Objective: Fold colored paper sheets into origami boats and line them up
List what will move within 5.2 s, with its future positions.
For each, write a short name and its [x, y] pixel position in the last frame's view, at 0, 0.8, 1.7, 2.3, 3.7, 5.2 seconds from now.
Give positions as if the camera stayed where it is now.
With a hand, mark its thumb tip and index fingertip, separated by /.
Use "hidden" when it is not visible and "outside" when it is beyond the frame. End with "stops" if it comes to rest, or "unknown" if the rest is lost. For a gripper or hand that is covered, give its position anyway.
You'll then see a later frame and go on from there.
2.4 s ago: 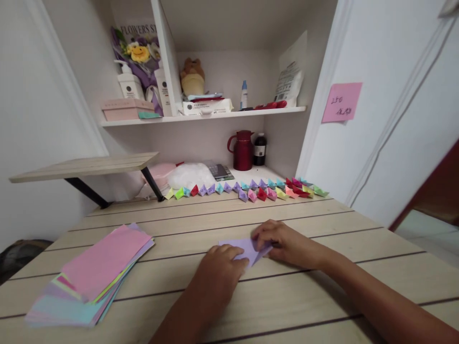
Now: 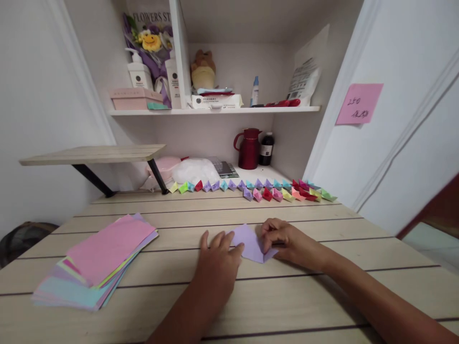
light purple folded paper: [251, 244] [242, 257] [245, 251] [248, 260] [253, 243] [247, 249]
left hand: [236, 261]/[245, 250] [231, 261]/[249, 257] [240, 260]/[239, 242] [238, 271]/[243, 251] [237, 243]/[231, 225] [235, 267]/[255, 265]
right hand: [266, 255]/[267, 257] [257, 260]/[242, 248] [259, 261]/[245, 251] [260, 265]/[253, 259] [266, 227]/[257, 212] [266, 255]/[263, 254]

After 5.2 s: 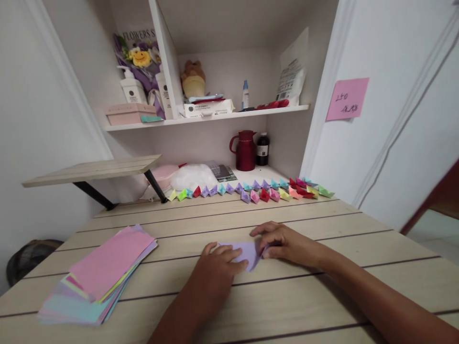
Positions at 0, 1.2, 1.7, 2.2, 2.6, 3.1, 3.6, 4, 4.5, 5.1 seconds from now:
left hand: [234, 272]/[253, 269] [231, 278]/[255, 269] [230, 284]/[253, 271] [227, 279]/[248, 260] [228, 281]/[249, 261] [229, 278]/[248, 260] [230, 281]/[248, 260] [230, 283]/[248, 260] [231, 275]/[248, 265] [233, 274]/[245, 266]
right hand: [263, 258]/[261, 258] [268, 232]/[264, 233] [262, 263]/[250, 252] [266, 249]/[246, 249] [258, 247]/[252, 252] [260, 254]/[255, 254] [260, 255]/[253, 253] [257, 253]/[257, 257] [253, 246]/[259, 251] [267, 247]/[249, 229]

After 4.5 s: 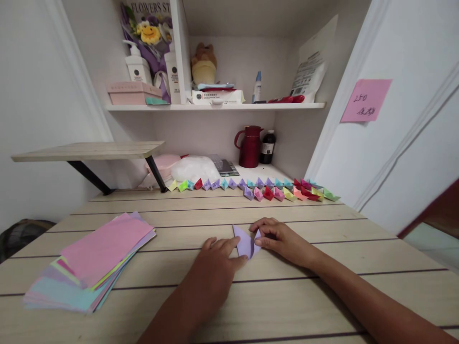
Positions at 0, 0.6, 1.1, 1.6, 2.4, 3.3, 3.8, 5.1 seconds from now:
light purple folded paper: [246, 243] [247, 244] [249, 246] [256, 251] [252, 239] [270, 233] [261, 255] [249, 238]
left hand: [232, 270]/[250, 261] [234, 269]/[246, 262] [235, 272]/[249, 261] [235, 274]/[250, 264] [239, 240]/[237, 245] [238, 236]/[231, 253] [253, 247]/[248, 252] [238, 233]/[235, 248]
right hand: [256, 243]/[262, 248] [270, 244]/[253, 225] [252, 237]/[248, 224] [253, 251]/[259, 246] [256, 236]/[255, 217] [270, 213]/[272, 226] [258, 229]/[257, 243] [271, 220]/[255, 220]

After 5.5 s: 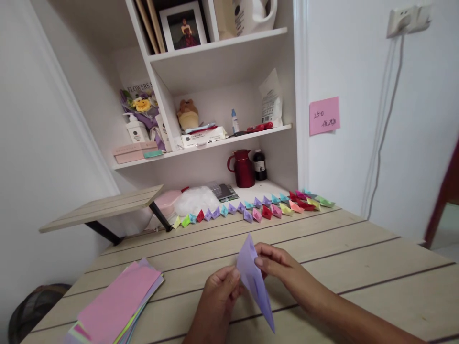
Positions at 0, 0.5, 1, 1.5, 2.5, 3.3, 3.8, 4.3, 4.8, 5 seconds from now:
light purple folded paper: [253, 276] [261, 286] [261, 301] [270, 309] [260, 310] [248, 304] [247, 309] [246, 308] [249, 310] [250, 310]
left hand: [241, 270]/[241, 291] [246, 274]/[248, 279] [241, 285]/[250, 270] [245, 301]/[266, 300] [256, 294]/[262, 290] [238, 306]/[239, 281] [232, 309]/[243, 284] [239, 318]/[241, 281] [238, 309]/[247, 296] [236, 310]/[246, 297]
right hand: [254, 261]/[253, 269] [264, 291]/[248, 262] [271, 288]/[263, 282] [280, 307]/[249, 285] [275, 314]/[254, 309] [258, 298]/[252, 294] [258, 308]/[249, 294] [253, 295]/[249, 292] [253, 288]/[247, 289] [264, 324]/[241, 275]

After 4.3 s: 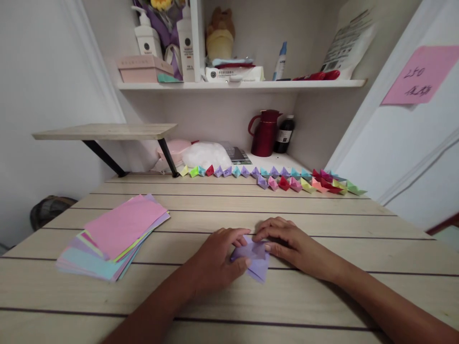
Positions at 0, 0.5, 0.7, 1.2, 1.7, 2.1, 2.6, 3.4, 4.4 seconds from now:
left hand: [246, 263]/[252, 234] [241, 255]/[253, 247] [240, 255]/[252, 248] [237, 261]/[239, 255] [236, 250]/[237, 252] [236, 248]/[233, 251] [234, 248]/[251, 233] [241, 248]/[239, 220] [255, 292]/[254, 247]
right hand: [263, 248]/[256, 245] [267, 243]/[256, 242] [270, 274]/[252, 228] [261, 253]/[255, 252] [258, 246]/[262, 250] [255, 242]/[262, 244] [255, 241]/[249, 241] [255, 241]/[246, 225] [267, 261]/[268, 255]

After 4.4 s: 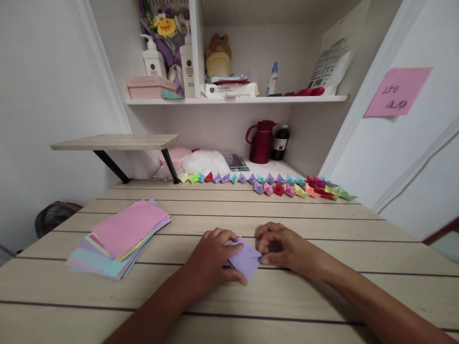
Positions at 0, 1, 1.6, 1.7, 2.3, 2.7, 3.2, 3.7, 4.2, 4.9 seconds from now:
light purple folded paper: [245, 259] [264, 253] [276, 260] [272, 253] [255, 251] [258, 257] [256, 252] [253, 249] [251, 244] [250, 244]
left hand: [249, 290]/[249, 249] [253, 268]/[258, 273] [263, 301]/[271, 272] [263, 301]/[270, 270] [245, 262]/[254, 242] [254, 268]/[255, 244] [246, 274]/[251, 267] [239, 260]/[242, 248] [243, 257]/[248, 251] [240, 250]/[241, 247]
right hand: [260, 261]/[261, 256] [262, 244]/[261, 238] [265, 254]/[249, 234] [271, 239]/[259, 217] [265, 252]/[255, 247] [276, 289]/[261, 255] [272, 265]/[260, 252] [269, 261]/[258, 254] [261, 248]/[263, 253] [257, 240]/[265, 242]

